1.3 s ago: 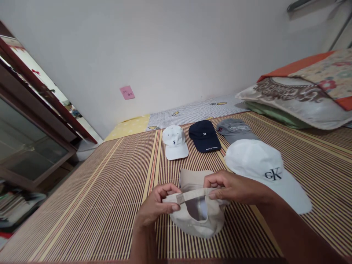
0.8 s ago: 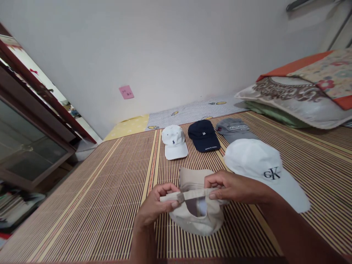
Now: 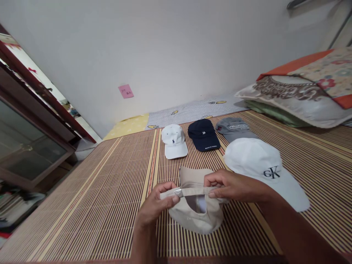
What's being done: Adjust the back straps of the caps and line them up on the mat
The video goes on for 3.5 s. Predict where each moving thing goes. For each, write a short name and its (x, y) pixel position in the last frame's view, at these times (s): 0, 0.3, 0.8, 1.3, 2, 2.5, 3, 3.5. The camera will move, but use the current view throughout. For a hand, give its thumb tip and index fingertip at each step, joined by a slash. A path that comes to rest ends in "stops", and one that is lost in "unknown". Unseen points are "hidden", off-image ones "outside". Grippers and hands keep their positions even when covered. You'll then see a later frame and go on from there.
beige baseball cap: (196, 206) (195, 206) (197, 207) (197, 197) (188, 195) (185, 194) stops
left hand: (179, 197)/(176, 198) (177, 194)/(176, 198) (175, 198)/(174, 203) (171, 187)/(170, 198) (163, 187)/(162, 194) unknown
right hand: (207, 198)/(214, 197) (207, 197)/(212, 196) (209, 186)/(207, 188) (209, 176)/(208, 177) (218, 180)/(215, 178) (282, 253)/(266, 238) outside outside

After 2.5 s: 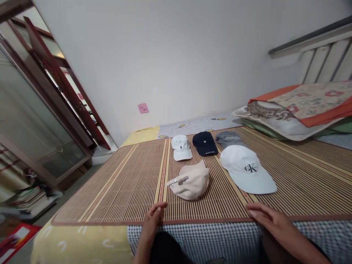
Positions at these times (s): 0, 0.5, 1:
right hand: (249, 209)/(244, 207) (265, 223)/(258, 218) (234, 225)/(231, 228)

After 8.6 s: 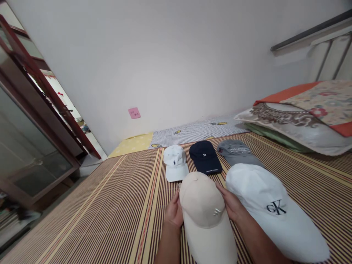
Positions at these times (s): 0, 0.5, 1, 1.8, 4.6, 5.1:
left hand: (179, 190)/(187, 188) (179, 192)/(185, 189) (179, 192)/(186, 187) (178, 192)/(184, 187) (183, 200)/(190, 195) (185, 201)/(188, 196)
right hand: (212, 183)/(208, 183) (215, 183)/(211, 182) (216, 184)/(215, 184) (216, 187)/(217, 186) stops

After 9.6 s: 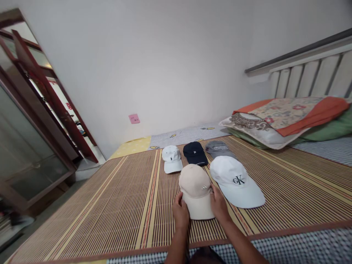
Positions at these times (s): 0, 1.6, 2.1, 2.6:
right hand: (211, 192)/(209, 182) (234, 241)/(225, 236) unknown

